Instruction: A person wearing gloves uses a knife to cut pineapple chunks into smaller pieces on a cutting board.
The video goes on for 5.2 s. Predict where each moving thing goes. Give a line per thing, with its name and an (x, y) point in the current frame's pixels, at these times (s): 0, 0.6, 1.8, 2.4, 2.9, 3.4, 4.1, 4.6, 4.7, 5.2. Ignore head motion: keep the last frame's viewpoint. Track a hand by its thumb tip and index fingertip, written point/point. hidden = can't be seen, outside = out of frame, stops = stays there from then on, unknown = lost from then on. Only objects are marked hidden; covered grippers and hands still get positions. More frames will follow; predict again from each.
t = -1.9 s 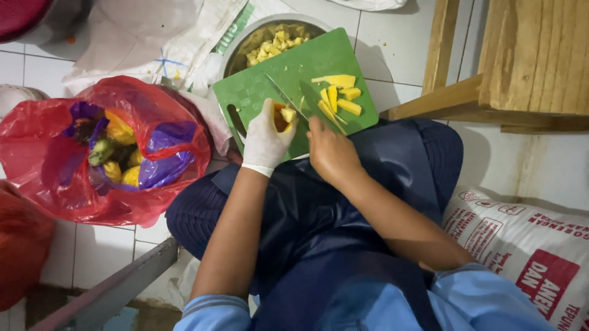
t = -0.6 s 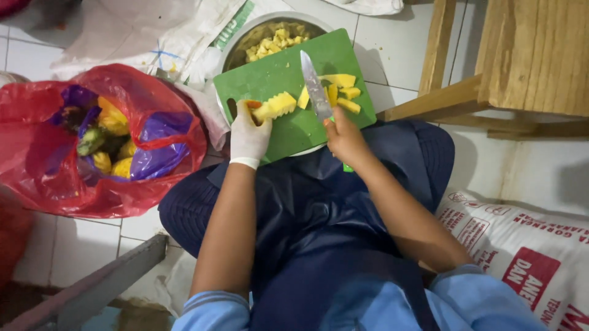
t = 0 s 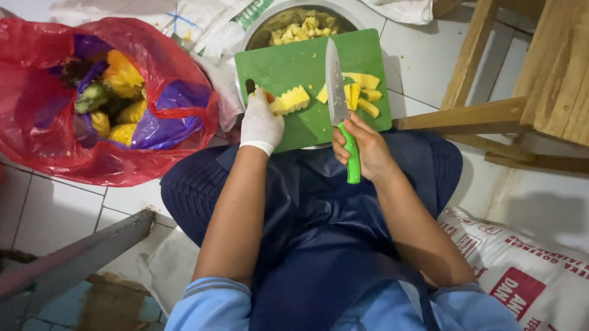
knife with green handle: (339, 110) (331, 114) (326, 103) (321, 103) (314, 100) (309, 93) (313, 108) (322, 122) (323, 122) (329, 121)
large ridged pineapple wedge: (289, 101) (291, 102) (304, 95) (302, 98) (302, 97) (302, 97) (305, 101) (313, 98) (313, 99) (291, 95)
flat pineapple slice: (323, 94) (334, 85) (341, 84) stops
left hand: (276, 116)/(269, 102) (275, 116)/(272, 104) (304, 100)/(300, 93) (302, 98)/(293, 99) (301, 96)/(293, 98) (304, 99)/(296, 97) (300, 96)/(293, 95) (317, 102)/(314, 96) (316, 104)/(309, 94) (286, 102)/(276, 92)
right hand: (345, 121)/(336, 112) (339, 130)/(340, 128) (333, 135)/(338, 124) (334, 133)/(337, 123) (326, 127)/(332, 121) (321, 122)/(326, 112) (329, 138)/(331, 128) (338, 147)/(336, 134) (339, 148)/(337, 135) (340, 144)/(344, 142)

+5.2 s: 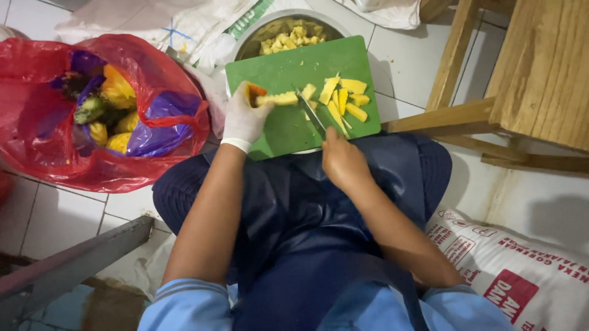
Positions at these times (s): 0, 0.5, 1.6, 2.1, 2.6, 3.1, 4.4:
knife with green handle: (317, 123) (327, 116) (311, 125) (313, 123) (310, 122) (309, 119) (298, 110)
left hand: (273, 106)/(263, 97) (281, 114)/(279, 106) (288, 122)/(280, 102) (290, 117)/(282, 103) (291, 117)/(281, 104) stops
right hand: (328, 146)/(332, 144) (334, 139)/(339, 138) (319, 148)/(326, 144) (321, 145)/(327, 140) (322, 145)/(324, 136) (318, 142)/(324, 134) (306, 134)/(313, 121)

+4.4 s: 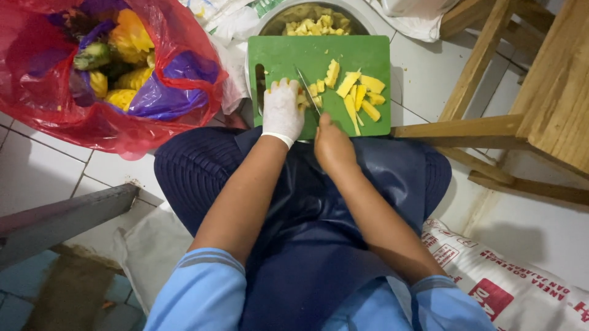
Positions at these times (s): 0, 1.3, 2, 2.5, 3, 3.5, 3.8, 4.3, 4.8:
knife with green handle: (315, 105) (308, 109) (302, 114) (300, 115) (356, 110) (372, 115) (336, 116) (331, 84) (365, 86)
large ridged pineapple wedge: (302, 97) (291, 100) (288, 102) hidden hidden hidden hidden hidden hidden
small ridged pineapple strip: (331, 74) (331, 74) (331, 74) (331, 74) (331, 74) (352, 68) (319, 27) (283, 86) (288, 98)
bunch of diced pineapple: (317, 90) (317, 90) (317, 90) (317, 90) (317, 90) (317, 90) (331, 81) (314, 60) (314, 48)
left hand: (305, 109)/(298, 95) (286, 106)/(283, 100) (288, 103)/(280, 103) (286, 103)/(279, 103) (325, 79)/(323, 73) (353, 69)/(344, 69) (321, 32)/(304, 30) (288, 85)/(278, 90) (287, 96)/(284, 80)
right hand: (319, 130)/(327, 119) (317, 133)/(322, 124) (312, 137)/(315, 128) (309, 137)/(313, 129) (356, 124)/(358, 125) (367, 133)/(370, 131) (342, 140)/(347, 132) (346, 98)/(349, 91) (373, 96)/(375, 89)

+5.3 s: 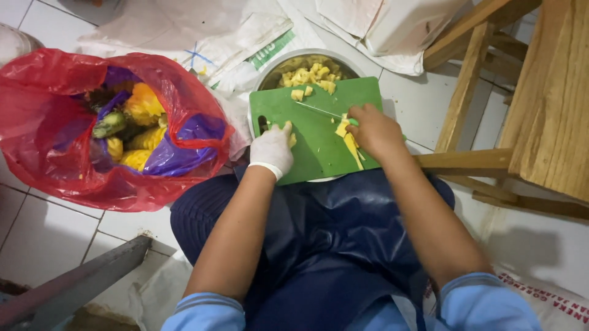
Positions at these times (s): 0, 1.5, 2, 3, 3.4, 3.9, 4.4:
knife with green handle: (344, 119) (321, 131) (316, 132) (310, 137) (313, 135) (358, 134) (366, 107)
small ridged pineapple strip: (292, 140) (303, 128) (302, 130) (311, 124) (314, 120) (316, 119) (321, 96)
left hand: (287, 141)/(286, 125) (300, 137)/(294, 135) (301, 136)/(294, 135) (300, 136)/(292, 136) (299, 133)/(293, 134) (277, 117)/(279, 111) (277, 120)/(279, 113)
right hand: (349, 129)/(350, 121) (325, 144)/(332, 145) (321, 148)/(326, 146) (315, 152)/(321, 146) (319, 149)/(325, 142) (367, 140)/(364, 130) (373, 111)/(375, 107)

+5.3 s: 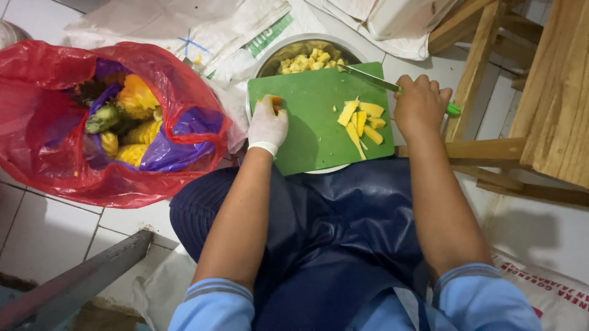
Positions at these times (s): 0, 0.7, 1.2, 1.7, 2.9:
knife with green handle: (391, 86) (331, 125) (345, 138) stops
short pineapple core stick: (373, 134) (373, 134) (373, 134) (402, 127) hidden
green cutting board: (320, 119) (320, 119) (320, 119) (329, 126) (339, 96)
steel bowl of pineapple chunks: (313, 85) (313, 85) (313, 85) (317, 93) (325, 69)
left hand: (282, 113)/(280, 104) (281, 111)/(279, 103) (279, 111)/(278, 106) (283, 114)/(284, 108) (281, 119)/(259, 108)
right hand: (400, 91)/(400, 95) (335, 135)/(339, 126) (376, 126)/(380, 119) (396, 126)/(404, 121) (461, 302)/(447, 295)

